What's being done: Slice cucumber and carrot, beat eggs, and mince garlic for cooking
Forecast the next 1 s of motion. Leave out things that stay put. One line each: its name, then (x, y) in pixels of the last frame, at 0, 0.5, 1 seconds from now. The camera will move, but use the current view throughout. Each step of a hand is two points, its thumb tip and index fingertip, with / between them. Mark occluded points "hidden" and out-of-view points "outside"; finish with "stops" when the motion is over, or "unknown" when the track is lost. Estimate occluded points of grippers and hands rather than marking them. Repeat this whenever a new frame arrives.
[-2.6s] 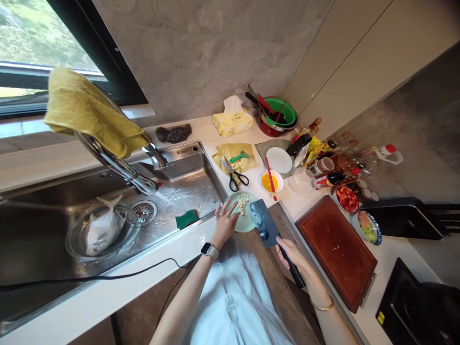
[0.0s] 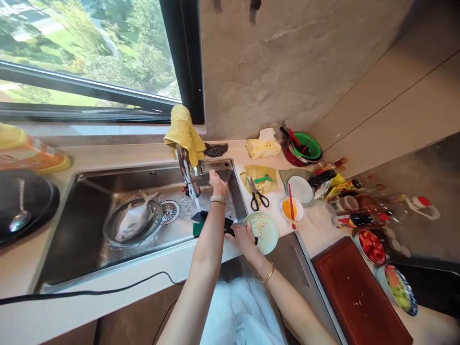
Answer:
cleaver with black handle: (204, 219) (264, 213) (307, 250)
right hand: (226, 232)/(231, 231) (270, 227)/(262, 235) (314, 273)/(297, 275)

